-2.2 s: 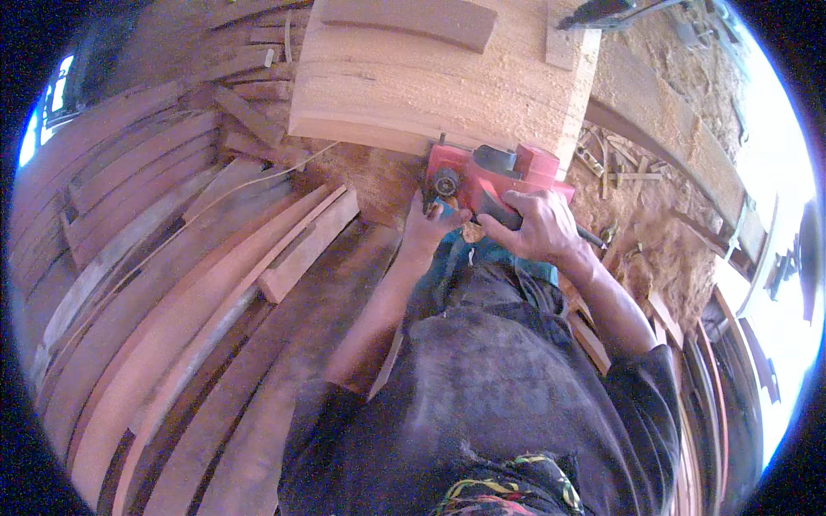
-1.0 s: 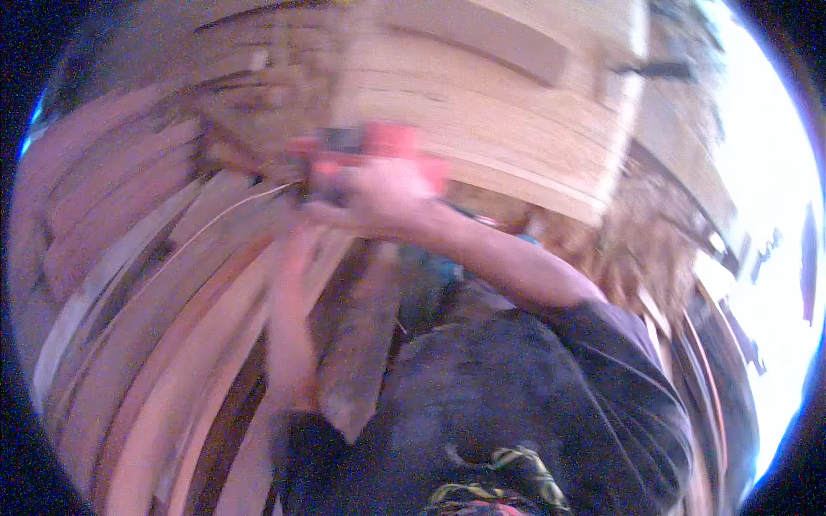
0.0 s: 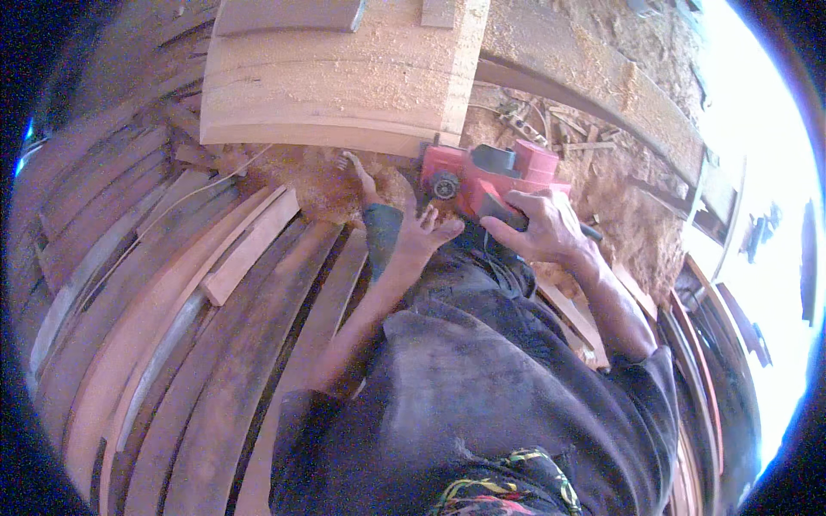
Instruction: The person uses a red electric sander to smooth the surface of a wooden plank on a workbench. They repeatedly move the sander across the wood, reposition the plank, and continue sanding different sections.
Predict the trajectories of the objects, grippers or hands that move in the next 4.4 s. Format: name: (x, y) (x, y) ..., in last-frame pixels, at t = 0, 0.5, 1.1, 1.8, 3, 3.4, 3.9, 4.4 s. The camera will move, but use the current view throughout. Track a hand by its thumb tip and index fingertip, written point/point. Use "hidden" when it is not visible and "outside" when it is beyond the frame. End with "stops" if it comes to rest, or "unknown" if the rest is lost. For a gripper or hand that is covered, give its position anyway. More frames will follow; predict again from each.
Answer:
red electric hand planer: (493, 183) (466, 176) (424, 164) (355, 152) (224, 155) (324, 196) (478, 188) (485, 176)
left hand: (456, 227)/(408, 189) (427, 208)/(385, 182) (403, 199)/(355, 173) (336, 186)/(316, 170) (228, 187)/(206, 175) (297, 215)/(270, 195) (443, 220)/(397, 188) (462, 210)/(402, 176)
right hand: (490, 224)/(510, 213) (460, 216)/(483, 207) (409, 202)/(433, 193) (328, 187)/(357, 179) (177, 210)/(205, 185) (270, 254)/(313, 229) (463, 242)/(491, 224) (485, 218)/(503, 205)

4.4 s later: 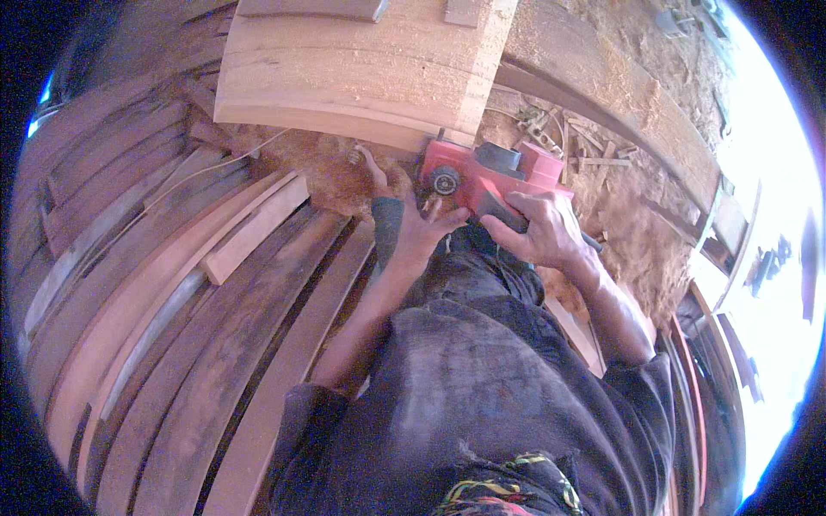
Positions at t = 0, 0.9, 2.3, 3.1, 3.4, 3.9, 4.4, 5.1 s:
red electric hand planer: (493, 181) (461, 172) (404, 156) (352, 145) (329, 142) (278, 134) (249, 131) (381, 145)
left hand: (467, 213)/(410, 174) (429, 204)/(395, 174) (379, 189)/(352, 161) (334, 179)/(313, 155) (315, 173)/(293, 152) (260, 162)/(255, 150) (241, 168)/(231, 147) (382, 185)/(326, 158)
right hand: (489, 223)/(508, 212) (449, 213)/(472, 203) (384, 197)/(409, 185) (322, 184)/(351, 175) (294, 179)/(323, 168) (241, 172)/(268, 159) (196, 172)/(228, 153) (389, 178)/(400, 170)

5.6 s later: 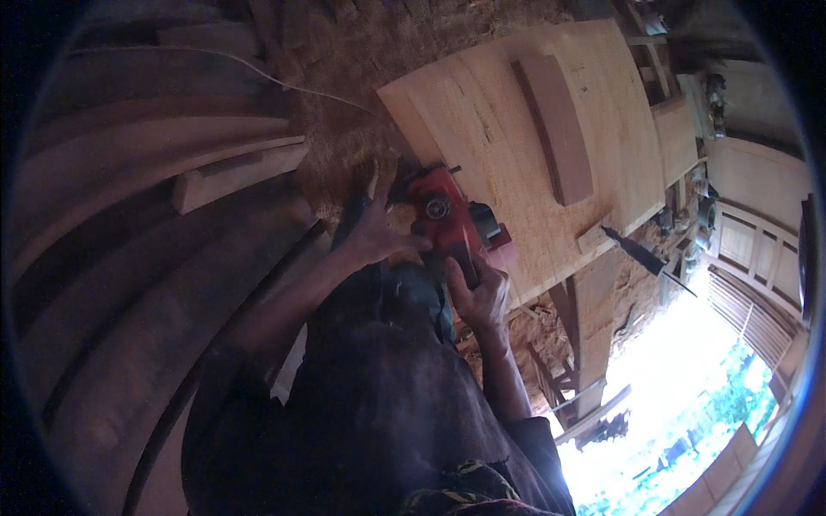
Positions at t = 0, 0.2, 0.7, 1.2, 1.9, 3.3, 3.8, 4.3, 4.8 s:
red electric hand planer: (457, 224) (449, 212) (434, 184) (402, 129) (453, 212) (433, 180) (405, 135) (368, 91) (393, 243)
left hand: (432, 247)/(395, 171) (422, 237)/(385, 166) (406, 203)/(381, 142) (366, 150)/(347, 101) (422, 234)/(387, 163) (404, 205)/(378, 142) (370, 154)/(356, 103) (311, 109)/(308, 80) (319, 227)/(318, 213)
right hand: (451, 262)/(461, 256) (443, 250)/(454, 244) (420, 220)/(435, 216) (375, 160)/(397, 151) (442, 249)/(451, 240) (419, 216)/(430, 212) (381, 165)/(402, 157) (319, 110)/(356, 113) (359, 264)/(383, 262)

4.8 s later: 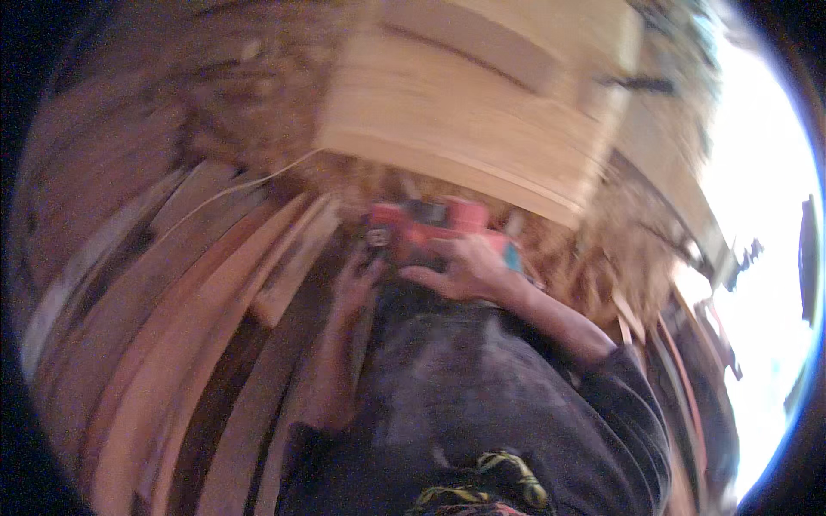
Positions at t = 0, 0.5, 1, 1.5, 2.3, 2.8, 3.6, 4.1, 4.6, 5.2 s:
red electric hand planer: (436, 233) (536, 267) (582, 273) (606, 266) (611, 281) (579, 236) (567, 223) (547, 219) (516, 206) (536, 218)
left hand: (377, 262)/(371, 250) (455, 200)/(448, 194) (512, 183)/(495, 170) (510, 181)/(497, 169) (489, 221)/(486, 217) (550, 258)/(502, 228) (543, 247)/(489, 213) (521, 242)/(463, 213) (481, 227)/(448, 202) (490, 245)/(461, 212)
right hand: (408, 281)/(432, 260) (506, 288)/(521, 288) (574, 288)/(571, 290) (600, 283)/(596, 279) (613, 310)/(612, 303) (590, 272)/(592, 256) (575, 261)/(581, 250) (557, 257)/(565, 246) (513, 248)/(525, 234) (541, 265)/(551, 250)

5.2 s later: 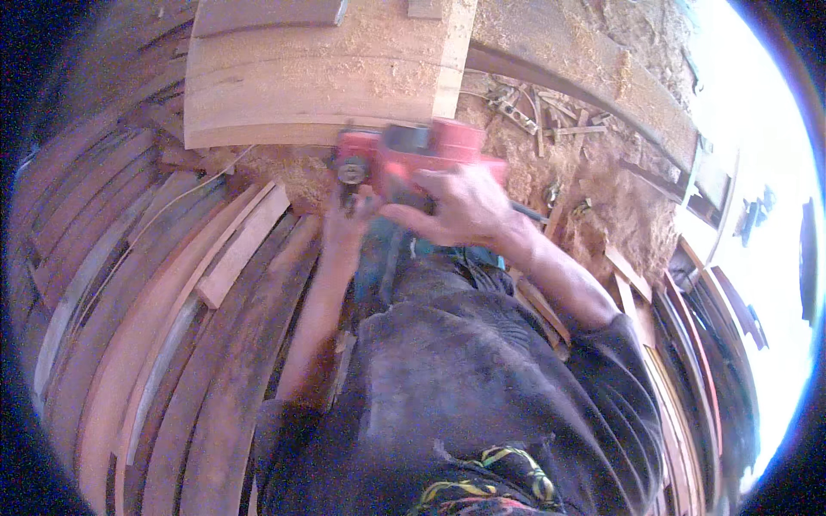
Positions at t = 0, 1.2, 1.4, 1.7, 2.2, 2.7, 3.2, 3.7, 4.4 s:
red electric hand planer: (416, 164) (440, 167) (431, 166) (415, 165) (381, 159) (341, 153) (314, 150) (285, 149) (246, 149)
left hand: (379, 205)/(349, 175) (414, 204)/(374, 176) (398, 200)/(373, 177) (389, 203)/(352, 178) (360, 197)/(337, 171) (326, 190)/(303, 166) (303, 187)/(283, 164) (277, 185)/(262, 164) (229, 185)/(223, 173)
right hand: (391, 218)/(422, 197) (437, 206)/(462, 200) (426, 204)/(451, 198) (408, 201)/(435, 196) (367, 198)/(398, 193) (320, 193)/(355, 185) (290, 189)/(322, 181) (257, 187)/(286, 178) (195, 196)/(225, 181)

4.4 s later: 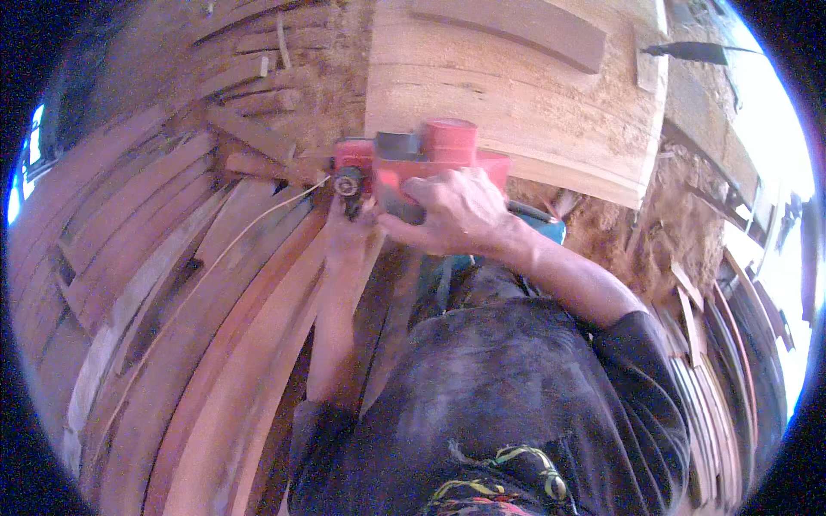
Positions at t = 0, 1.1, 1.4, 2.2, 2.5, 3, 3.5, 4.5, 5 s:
red electric hand planer: (413, 170) (632, 278) (650, 298) (650, 282) (647, 274) (608, 243) (598, 250) (643, 215) (630, 215)
left hand: (366, 209)/(349, 192) (436, 116)/(431, 113) (549, 170)/(535, 169) (551, 164)/(530, 146) (568, 178)/(554, 156) (535, 134)/(550, 134) (553, 132)/(538, 114) (629, 242)/(569, 212) (613, 243)/(550, 211)
right hand: (381, 228)/(418, 211) (615, 316)/(627, 312) (645, 320)/(641, 320) (648, 303)/(643, 303) (654, 297)/(647, 298) (617, 271)/(611, 255) (609, 282)/(610, 274) (661, 249)/(660, 234) (646, 251)/(649, 241)

